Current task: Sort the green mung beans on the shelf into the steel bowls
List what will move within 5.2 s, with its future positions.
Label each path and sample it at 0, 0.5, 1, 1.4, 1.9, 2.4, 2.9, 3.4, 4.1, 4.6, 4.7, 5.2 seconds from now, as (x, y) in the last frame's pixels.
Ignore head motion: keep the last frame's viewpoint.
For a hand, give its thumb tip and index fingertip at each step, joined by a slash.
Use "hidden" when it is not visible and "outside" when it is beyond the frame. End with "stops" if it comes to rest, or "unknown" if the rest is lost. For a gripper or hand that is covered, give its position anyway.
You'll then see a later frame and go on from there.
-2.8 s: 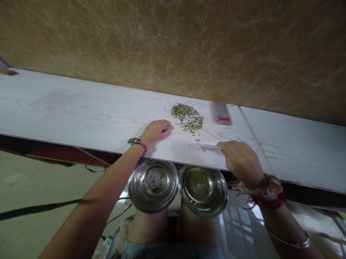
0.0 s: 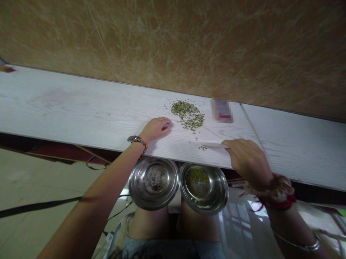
small translucent white plastic scraper: (214, 145) (214, 140) (212, 139) (211, 137) (210, 138) (208, 138) (209, 139) (209, 139) (209, 139) (209, 138) (212, 137) (204, 140)
right hand: (229, 147)/(219, 146) (227, 142)/(218, 140) (224, 141)/(216, 139) (224, 139)/(216, 137) (222, 140)/(214, 138) (222, 141)/(213, 139) (222, 141)/(213, 139) (222, 141)/(213, 139) (222, 140)/(214, 139) (222, 140)/(215, 139) (223, 139)/(215, 137) (215, 141)/(207, 141)

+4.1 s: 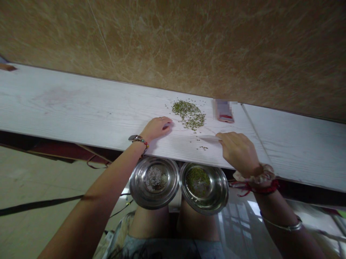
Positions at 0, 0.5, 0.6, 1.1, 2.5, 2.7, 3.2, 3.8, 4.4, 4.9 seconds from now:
small translucent white plastic scraper: (209, 138) (209, 137) (212, 137) (204, 139) (204, 147) (204, 146) (217, 148) (204, 161) (213, 133) (205, 133)
small bunch of green mung beans: (202, 147) (202, 147) (202, 147) (201, 147) (201, 152) (201, 152) (202, 155) (199, 166) hidden hidden
left hand: (168, 127)/(172, 124) (168, 127)/(172, 124) (168, 128)/(172, 124) (168, 127)/(172, 124) (175, 150)/(178, 136) (176, 149)/(178, 136) (175, 151)/(181, 139) (176, 151)/(181, 138) (174, 140)/(174, 129) (174, 140)/(175, 129)
right hand: (222, 139)/(214, 138) (222, 139)/(215, 138) (223, 139)/(216, 137) (216, 141)/(207, 140) (219, 150)/(207, 150) (220, 148)/(208, 148) (231, 152)/(219, 149) (218, 165)/(209, 166) (226, 137)/(217, 135) (219, 135)/(209, 135)

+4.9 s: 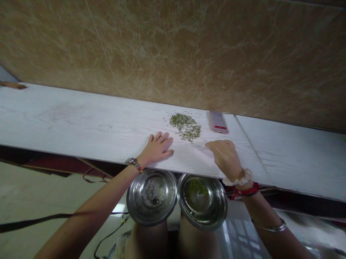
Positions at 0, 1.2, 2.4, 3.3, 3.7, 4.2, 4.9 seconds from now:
small translucent white plastic scraper: (200, 145) (206, 150) (199, 148) (197, 151) (201, 161) (202, 178) (210, 139)
small bunch of green mung beans: hidden (195, 149) (194, 151) (193, 153) (196, 163) hidden hidden
left hand: (172, 151)/(173, 141) (171, 151)/(172, 141) (172, 151)/(172, 141) (172, 151)/(172, 141) (172, 157)/(176, 151) (172, 159)/(178, 154) (167, 147)/(170, 143)
right hand: (213, 147)/(204, 147) (219, 150)/(210, 149) (212, 149)/(203, 148) (209, 151)/(200, 151) (214, 160)/(205, 161) (217, 181)/(211, 186) (220, 141)/(213, 138)

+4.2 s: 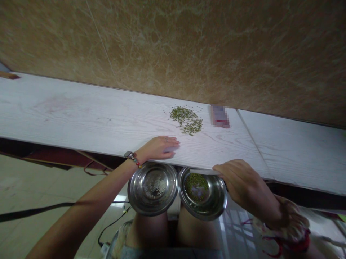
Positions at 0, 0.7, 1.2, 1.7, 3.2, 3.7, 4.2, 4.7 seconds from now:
small translucent white plastic scraper: (204, 171) (212, 133) (208, 133) (205, 135) (206, 136) (203, 136) (199, 136) (197, 137)
left hand: (173, 153)/(179, 148) (168, 141)/(171, 137) stops
right hand: (219, 174)/(213, 179) (222, 135)/(215, 132) (217, 136)/(210, 133) (216, 136)/(208, 134) (217, 138)/(209, 136) (212, 139)/(206, 136) (209, 139)/(203, 137) (207, 138)/(199, 137)

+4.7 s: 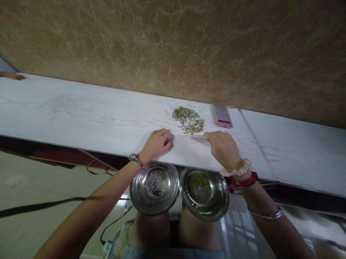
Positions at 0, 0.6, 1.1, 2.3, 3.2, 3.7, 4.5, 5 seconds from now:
small translucent white plastic scraper: (199, 137) (212, 137) (199, 139) (198, 130) (199, 147) (190, 150) (199, 141) (183, 132)
left hand: (169, 141)/(172, 136) (169, 141)/(172, 136) (169, 142)/(172, 138) (167, 140)/(171, 136) (143, 134)/(146, 129) stops
right hand: (209, 138)/(201, 137) (222, 140)/(215, 136) (207, 144)/(201, 142) (206, 136)/(201, 134) (211, 150)/(203, 147) (202, 161)/(191, 155) (207, 149)/(201, 143) (191, 142)/(185, 138)

